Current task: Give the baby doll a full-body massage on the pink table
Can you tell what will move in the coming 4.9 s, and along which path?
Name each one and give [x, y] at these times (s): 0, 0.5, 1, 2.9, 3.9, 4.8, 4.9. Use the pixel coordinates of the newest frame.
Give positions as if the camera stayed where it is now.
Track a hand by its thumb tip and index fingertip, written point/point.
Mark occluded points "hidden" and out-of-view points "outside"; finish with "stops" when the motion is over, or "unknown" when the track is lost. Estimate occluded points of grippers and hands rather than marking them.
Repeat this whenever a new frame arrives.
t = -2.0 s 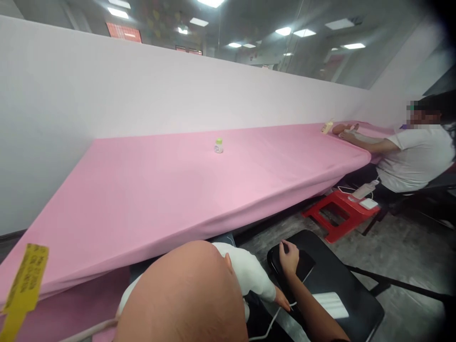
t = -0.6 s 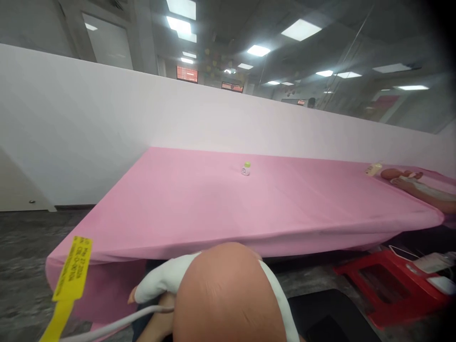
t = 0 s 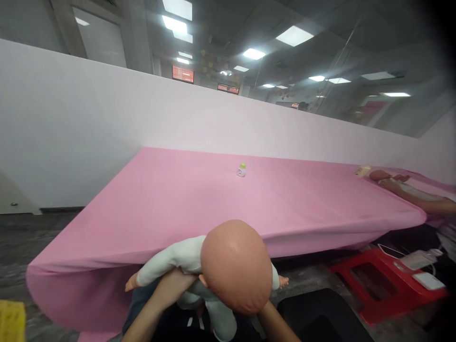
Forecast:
baby doll in white outfit: hidden [210, 262] [205, 233] [196, 185] stops

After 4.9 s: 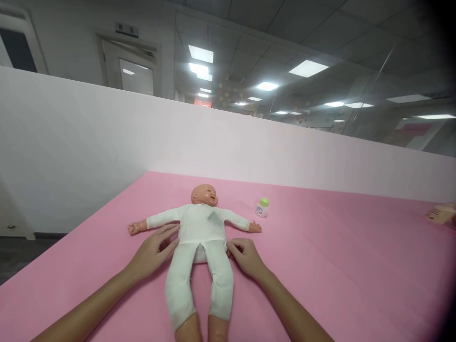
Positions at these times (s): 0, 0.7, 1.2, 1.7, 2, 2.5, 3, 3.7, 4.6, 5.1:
baby doll in white outfit: [202, 231] [202, 230] [204, 229] [204, 231] [204, 233] [203, 233] [204, 234] [205, 235] [208, 240] [205, 241]
left hand: [179, 240]/[183, 226] [196, 199]/[195, 191] [209, 198]/[206, 187] [204, 202]/[202, 187] [204, 195]/[202, 188] [199, 192]/[202, 185] [202, 194]/[206, 187] [201, 196]/[205, 187] [212, 197]/[211, 189] [211, 195]/[212, 191]

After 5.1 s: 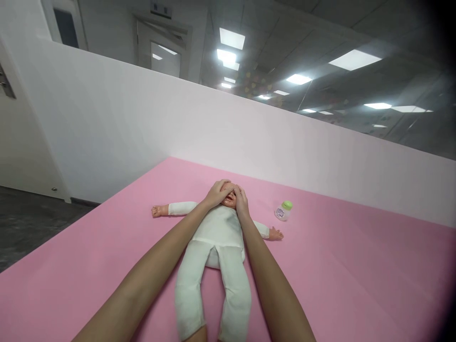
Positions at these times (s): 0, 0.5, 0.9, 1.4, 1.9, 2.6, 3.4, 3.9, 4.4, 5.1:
left hand: [231, 188]/[232, 183] [225, 185]/[229, 182] [225, 185]/[227, 181] [222, 185]/[226, 180] [221, 184]/[225, 181] [222, 186]/[225, 182] [220, 185]/[225, 182] [222, 186]/[225, 182] [222, 189]/[226, 184] [224, 191]/[226, 186]

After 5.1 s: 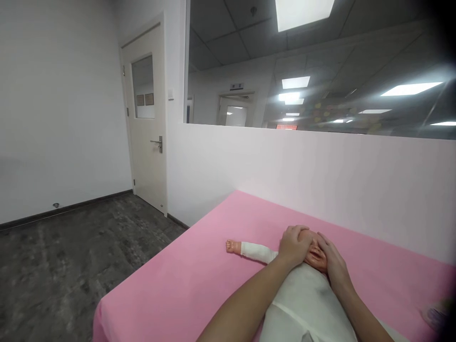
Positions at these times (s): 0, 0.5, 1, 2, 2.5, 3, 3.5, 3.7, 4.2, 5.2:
baby doll in white outfit: [305, 306] [303, 303] [307, 297] [304, 294] stops
left hand: [309, 237]/[310, 229] [307, 237]/[309, 229] [308, 231]/[311, 225] [305, 227]/[310, 223] stops

